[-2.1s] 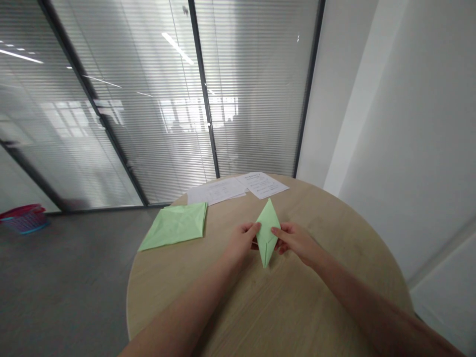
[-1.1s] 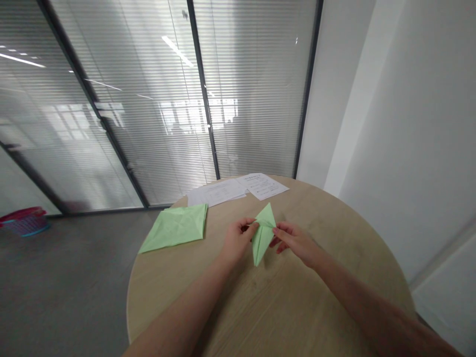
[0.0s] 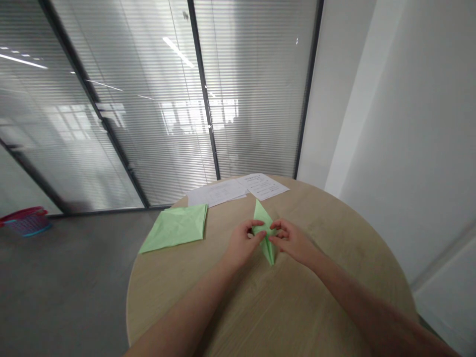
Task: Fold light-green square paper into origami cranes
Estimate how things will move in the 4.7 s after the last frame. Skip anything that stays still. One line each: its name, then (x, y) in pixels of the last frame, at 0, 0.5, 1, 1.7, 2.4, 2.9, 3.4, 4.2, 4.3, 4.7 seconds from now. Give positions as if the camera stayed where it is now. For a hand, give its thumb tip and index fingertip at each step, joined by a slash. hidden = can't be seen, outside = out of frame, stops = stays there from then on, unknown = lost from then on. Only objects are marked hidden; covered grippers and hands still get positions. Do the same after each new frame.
light-green folded origami paper: (264, 229) (263, 230) (263, 229) (264, 226) (265, 228) (271, 232) (268, 232) (277, 241) (278, 241) (268, 237)
left hand: (265, 232)/(263, 225) (263, 236)/(262, 225) (260, 238)/(261, 225) (253, 233)/(257, 216) (255, 226)/(260, 220) (260, 237)/(270, 224) (259, 224)/(265, 220) (266, 229)/(269, 224) (268, 228)/(268, 228) (258, 220)/(255, 230)
right hand: (268, 239)/(271, 232) (266, 240)/(271, 233) (266, 241)/(269, 233) (276, 232)/(272, 219) (274, 233)/(273, 225) (280, 234)/(271, 222) (275, 229)/(266, 221) (282, 219)/(270, 225) (283, 219)/(271, 225) (280, 223)/(268, 217)

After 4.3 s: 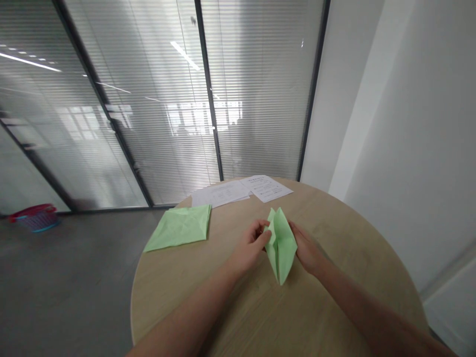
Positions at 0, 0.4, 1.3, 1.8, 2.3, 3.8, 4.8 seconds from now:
light-green folded origami paper: (281, 244) (271, 239) (275, 229) (275, 225) (274, 232) (273, 226) (268, 234)
left hand: (272, 230)/(272, 230) (262, 222)/(259, 232) (263, 225)/(261, 230) (261, 230)/(259, 226) (257, 234)/(261, 234) (269, 228)/(272, 228) (252, 217)/(253, 213)
right hand: (287, 221)/(274, 227) (284, 225)/(271, 219) (272, 235)/(271, 216) (274, 235)/(276, 216) (279, 241)/(276, 213) (274, 237)/(276, 210) (271, 245)/(271, 216)

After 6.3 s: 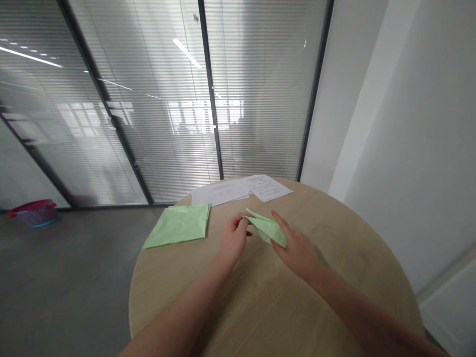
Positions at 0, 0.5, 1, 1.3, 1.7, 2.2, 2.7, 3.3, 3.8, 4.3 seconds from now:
light-green folded origami paper: (269, 229) (269, 231) (268, 237) (269, 245) (268, 244) (270, 246) (271, 252) (269, 254) (268, 260) (267, 258)
left hand: (248, 220)/(256, 220) (256, 217)/(253, 205) (258, 216)/(261, 215) (255, 216)/(259, 223) (256, 214)/(258, 222) (252, 218)/(256, 218) (255, 219)/(256, 213) (260, 219)/(260, 226) (259, 222)/(260, 225) (262, 220)/(262, 224)
right hand: (274, 242)/(272, 212) (269, 241)/(271, 213) (267, 248)/(266, 219) (268, 258)/(260, 232) (267, 254)/(264, 237) (270, 235)/(263, 225) (266, 245)/(260, 237) (263, 247)/(260, 249) (264, 255)/(260, 256) (261, 253)/(261, 254)

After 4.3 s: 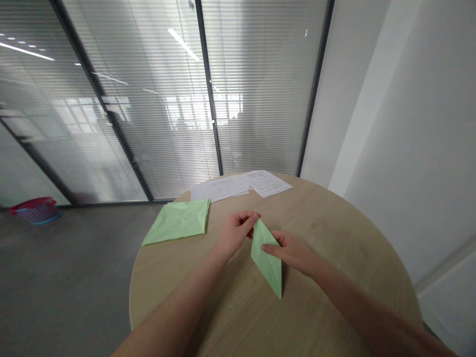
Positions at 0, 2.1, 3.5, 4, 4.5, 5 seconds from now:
light-green folded origami paper: (266, 253) (276, 239) (277, 248) (278, 251) (278, 253) (276, 258)
left hand: (262, 216)/(261, 220) (272, 229)/(266, 239) (283, 241)/(281, 247) (277, 230)/(283, 243) (275, 228)/(273, 247) (274, 230)/(273, 237)
right hand: (260, 248)/(261, 250) (281, 216)/(270, 218) (281, 214)/(273, 217) (279, 215)/(273, 218) (280, 215)/(273, 221) (275, 220)/(269, 225)

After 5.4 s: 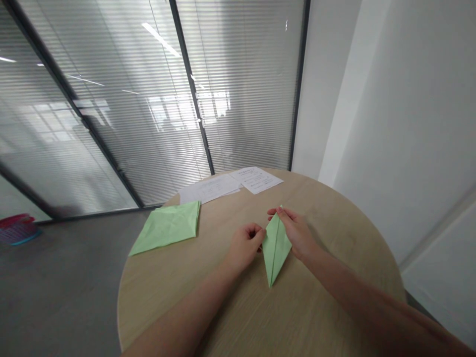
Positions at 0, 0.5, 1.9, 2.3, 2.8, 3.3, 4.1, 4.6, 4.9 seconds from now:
light-green folded origami paper: (276, 246) (276, 243) (252, 237) (257, 230) (260, 226) (260, 226) (259, 232) (253, 226) (251, 225)
left hand: (268, 229)/(264, 239) (271, 230)/(271, 237) (253, 215)/(253, 223) (254, 217)/(255, 218) (255, 219)/(252, 211) (256, 218)/(251, 219) (263, 225)/(261, 229) (257, 220)/(257, 227) (254, 219)/(256, 226)
right hand: (276, 207)/(269, 213) (275, 207)/(269, 213) (259, 230)/(258, 231) (261, 224)/(261, 230) (265, 221)/(262, 207) (265, 221)/(262, 210) (261, 228)/(264, 222) stops

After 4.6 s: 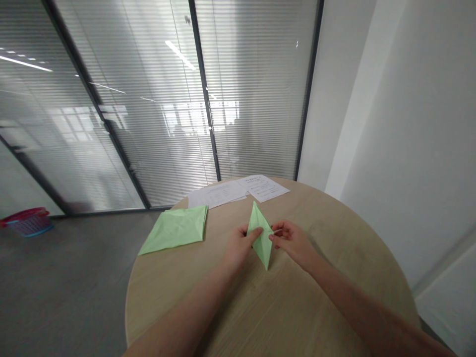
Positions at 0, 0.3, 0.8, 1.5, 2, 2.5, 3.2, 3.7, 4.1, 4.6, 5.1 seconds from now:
light-green folded origami paper: (260, 234) (258, 233) (262, 237) (267, 241) (264, 241) (264, 252) (273, 230) stops
left hand: (264, 228)/(263, 235) (262, 227)/(262, 234) (266, 232)/(266, 237) (273, 235)/(268, 238) (268, 231)/(267, 235) (267, 231)/(262, 239) (264, 231)/(257, 235) (262, 231)/(257, 231) (260, 231)/(258, 229) (259, 230)/(258, 229) (265, 230)/(266, 234)
right hand: (268, 237)/(272, 232) (270, 235)/(269, 232) (267, 236)/(269, 237) (266, 243)/(275, 238) (264, 241)/(267, 237) (261, 250)/(262, 252) (273, 227)/(272, 231) (267, 234)/(271, 238) (265, 236)/(270, 241) (264, 238)/(268, 243) (268, 234)/(272, 242)

